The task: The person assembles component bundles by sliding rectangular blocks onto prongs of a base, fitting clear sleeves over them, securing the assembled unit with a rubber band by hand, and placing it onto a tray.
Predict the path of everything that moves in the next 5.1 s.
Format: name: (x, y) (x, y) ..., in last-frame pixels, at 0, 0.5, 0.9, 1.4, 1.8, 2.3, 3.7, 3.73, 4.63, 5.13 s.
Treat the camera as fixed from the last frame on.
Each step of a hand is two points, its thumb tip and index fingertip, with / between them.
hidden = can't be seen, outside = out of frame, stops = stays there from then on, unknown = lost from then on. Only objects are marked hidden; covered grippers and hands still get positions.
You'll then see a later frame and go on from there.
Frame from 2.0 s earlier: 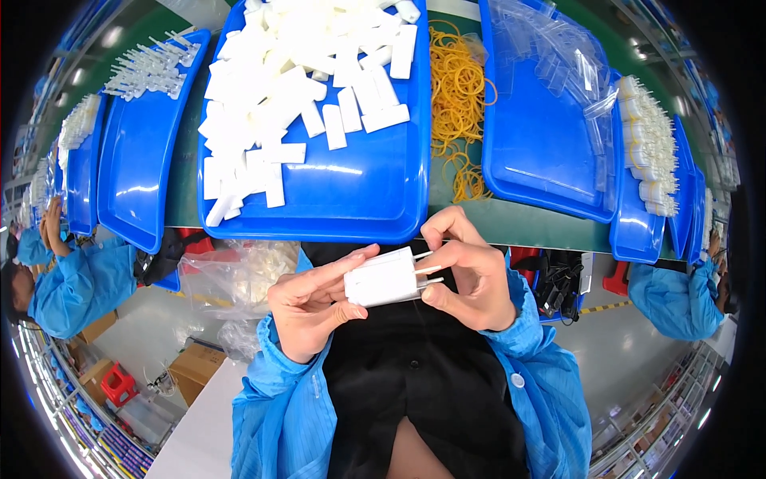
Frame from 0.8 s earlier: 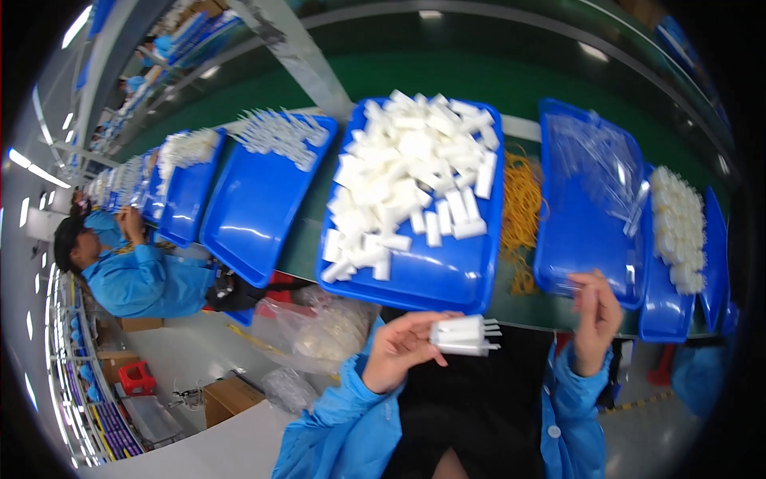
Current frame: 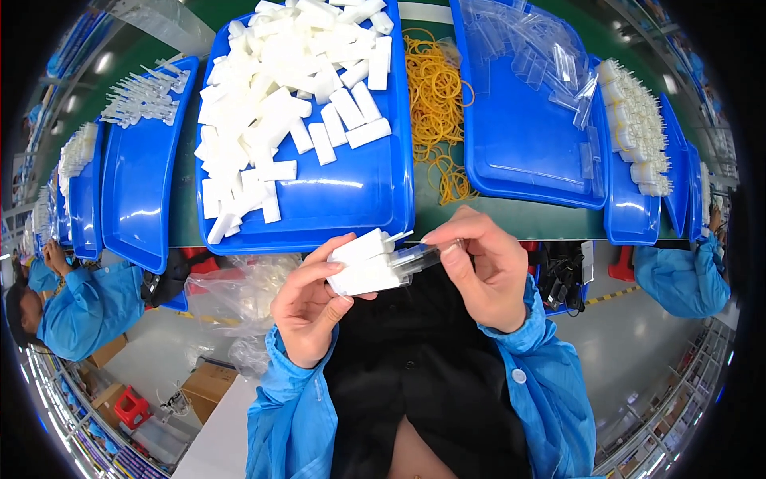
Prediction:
bundle of white blocks with prongs: (364, 265) (362, 263) (350, 263) (346, 265) (354, 270) (366, 272) (365, 271) (365, 270) (371, 266) (361, 263)
clear plastic sleeve: (418, 259) (408, 262) (392, 290) (390, 288) (402, 273) (408, 269) hidden hidden hidden hidden
clear plastic sleeve: (583, 113) (583, 113) (583, 113) (583, 113) (583, 113) (583, 113) (583, 113) (581, 115) (436, 249) (411, 262)
left hand: (353, 300)/(336, 263) (354, 297)/(345, 265) (371, 304)/(365, 283) (371, 303)/(365, 286) (348, 306)/(342, 288) (350, 301)/(330, 254) (351, 303)/(343, 250) (348, 302)/(339, 250) (357, 300)/(348, 261) (351, 298)/(338, 264)
right hand: (441, 251)/(435, 237) (431, 261)/(432, 244) (413, 293)/(418, 279) (413, 291)/(420, 278) (427, 275)/(427, 260) (422, 272)/(416, 253) (535, 135)/(549, 121) (547, 128)/(558, 114) (460, 244)/(451, 233) (432, 261)/(427, 247)

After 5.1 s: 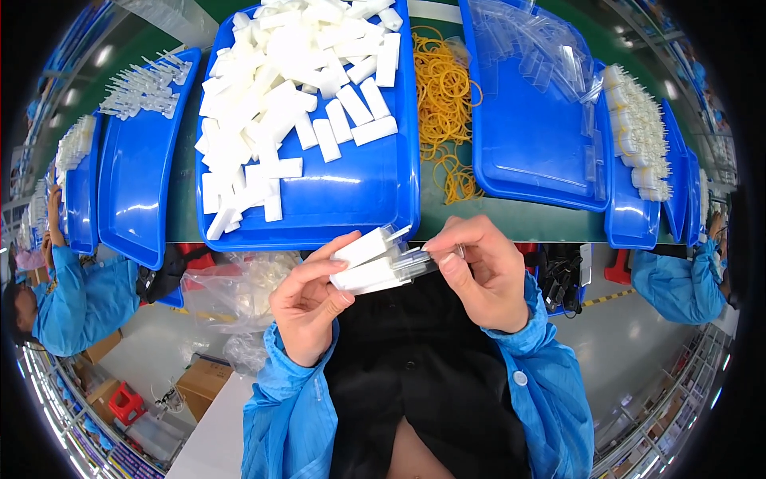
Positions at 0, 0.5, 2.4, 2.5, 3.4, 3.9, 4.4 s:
bundle of white blocks with prongs: (366, 262) (360, 263) (366, 272) (367, 272) (380, 281) (388, 277) (366, 273)
clear plastic sleeve: (418, 262) (403, 274) (415, 269) (416, 267) (417, 284) (411, 283) hidden
clear plastic sleeve: (590, 165) (590, 165) (590, 165) (590, 165) (590, 165) (590, 165) (558, 185)
left hand: (355, 298)/(343, 263) (358, 292)/(359, 270) (359, 305)/(342, 252) (359, 302)/(341, 245) (365, 316)/(351, 254) (373, 309)/(362, 252) (340, 297)/(332, 247)
right hand: (439, 262)/(434, 247) (420, 280)/(429, 262) (427, 269)/(420, 256) (429, 266)/(420, 253) (427, 298)/(432, 275) (418, 296)/(430, 275) (581, 143)/(601, 145)

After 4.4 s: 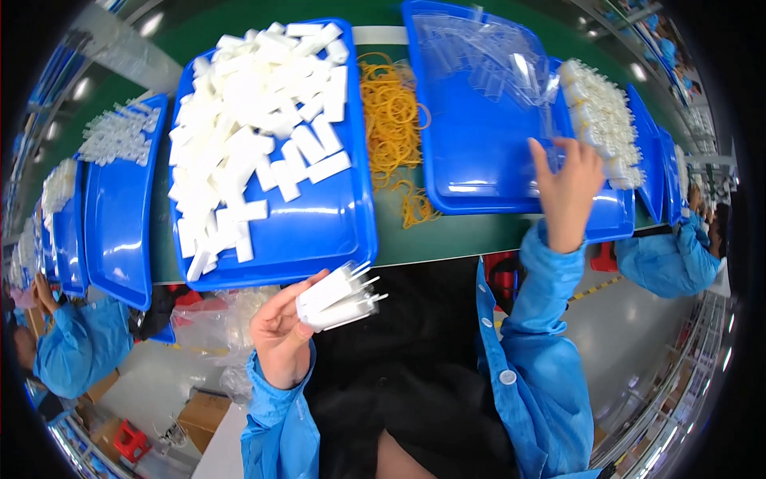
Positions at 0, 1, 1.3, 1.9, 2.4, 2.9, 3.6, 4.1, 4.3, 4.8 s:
bundle of white blocks with prongs: (334, 299) (331, 299) (322, 291) (323, 289) (324, 288) (328, 292) (322, 290) (320, 293) (321, 296) (336, 303)
clear plastic sleeve: (503, 196) (389, 273) (378, 278) (362, 286) (356, 290) (354, 287) (353, 306) stops
left hand: (312, 324)/(301, 278) (305, 321)/(306, 280) (312, 321)/(301, 286) (322, 324)/(303, 299) (326, 323)/(305, 300) (331, 323)/(316, 301) (346, 320)/(338, 302) (345, 320)/(337, 309) (346, 323)/(338, 309) (324, 332)/(317, 306)
right hand: (540, 145)/(561, 144) (424, 267)/(406, 253) (408, 272)/(403, 253) (402, 272)/(388, 262) (390, 280)/(381, 268) (392, 277)/(384, 266) (385, 305)/(382, 290) (382, 312)/(379, 299) (384, 309)/(381, 297) (385, 294)/(379, 285)

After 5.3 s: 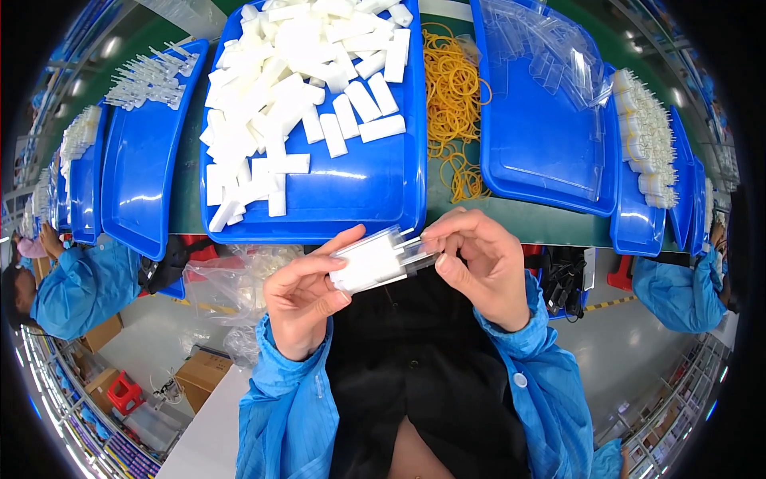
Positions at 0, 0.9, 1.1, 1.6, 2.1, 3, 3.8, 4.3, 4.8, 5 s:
bundle of white blocks with prongs: (367, 262) (380, 275) (382, 273) (375, 264) (405, 284) (401, 287) (397, 288) (407, 299) stops
clear plastic sleeve: (413, 256) (394, 285) hidden hidden hidden hidden hidden hidden hidden hidden
left hand: (352, 300)/(342, 257) (364, 308)/(354, 250) (370, 307)/(358, 250) (331, 280)/(346, 236) (355, 288)/(382, 255) (366, 309)/(368, 268) (359, 318)/(358, 274) (368, 327)/(370, 282) (372, 326)/(368, 285) (369, 329)/(365, 289)
right hand: (432, 267)/(431, 237) (413, 300)/(419, 277) (413, 291)/(425, 271) (509, 311)/(490, 272) (469, 416)/(459, 367) (475, 405)/(460, 375) (509, 408)/(508, 365) (481, 425)/(470, 395) (499, 425)/(485, 391) (509, 407)/(523, 348)

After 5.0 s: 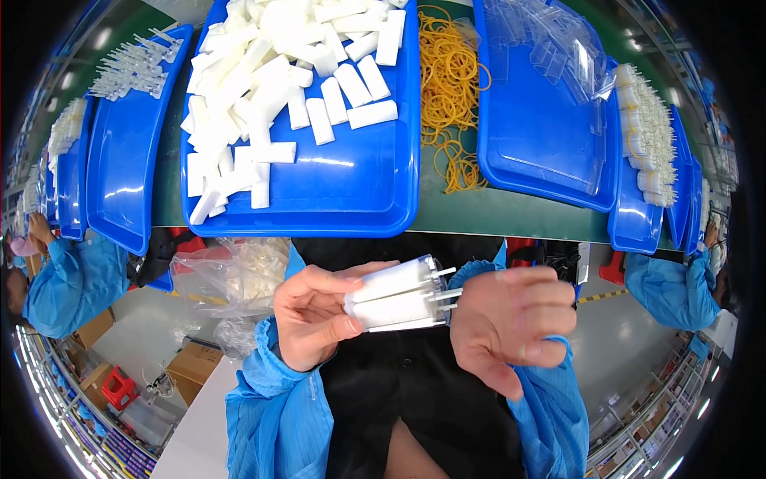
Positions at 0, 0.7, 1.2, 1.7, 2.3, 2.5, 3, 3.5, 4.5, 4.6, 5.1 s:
bundle of white blocks with prongs: (393, 296) (412, 311) (358, 298) (359, 292) (327, 289) (334, 291) (329, 288) (337, 292) (354, 286) (359, 287) (377, 298)
yellow rubber band: hidden hidden hidden hidden hidden hidden (444, 140) (505, 153) (414, 253) (408, 250) (350, 302)
left hand: (357, 328)/(353, 286) (396, 358)/(408, 276) (386, 347)/(386, 312) (412, 325)/(390, 285) (371, 323)/(354, 294) (377, 324)/(360, 302) (368, 319)/(357, 303) (376, 322)/(363, 307) (403, 324)/(381, 294) (406, 319)/(383, 290) (403, 306)/(395, 242)
right hand: (504, 411)/(521, 352) (398, 371)/(372, 315) (374, 318)/(375, 272) (379, 312)/(378, 273) (466, 198)/(475, 178) (463, 184)/(472, 168) (461, 136)/(461, 127) (536, 153)/(532, 154) (423, 272)/(405, 238) (417, 280)/(400, 226) (390, 322)/(345, 285)

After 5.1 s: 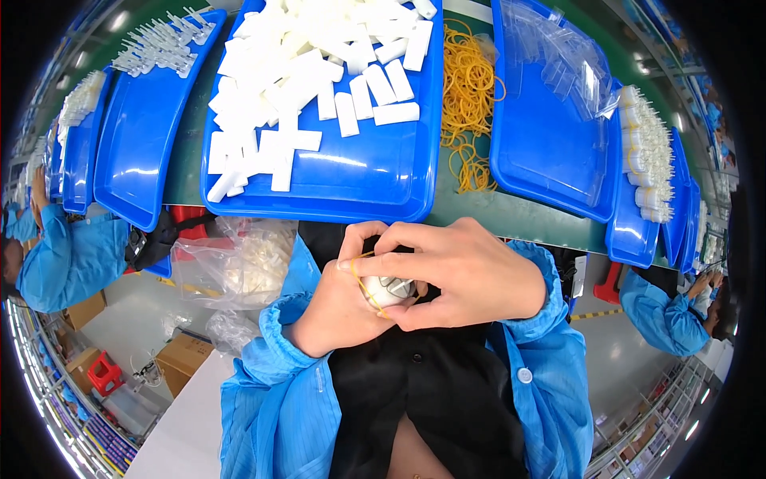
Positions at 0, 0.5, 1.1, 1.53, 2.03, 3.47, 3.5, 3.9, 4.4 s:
bundle of white blocks with prongs: (388, 289) (316, 256) (337, 289) (387, 281) (391, 285) (404, 310) (405, 311) (416, 314) (392, 287)
yellow rubber band: (365, 287) (371, 294) (408, 291) (396, 277) (371, 289) (386, 326) (387, 326) (399, 328) (393, 298)
left hand: (411, 299)/(409, 234) (366, 281)/(346, 249) (409, 300)/(374, 264) (421, 286)/(396, 253) (422, 296)/(378, 213) (435, 350)/(434, 302) (435, 350)/(435, 302) (440, 354)/(443, 303) (403, 342)/(412, 222)
right hand: (401, 309)/(362, 269) (415, 321)/(444, 308) (382, 317)/(378, 250) (391, 312)/(384, 241) (391, 303)/(397, 266) (522, 391)/(491, 354) (526, 387)/(492, 356) (537, 402)/(507, 373) (404, 327)/(448, 242)

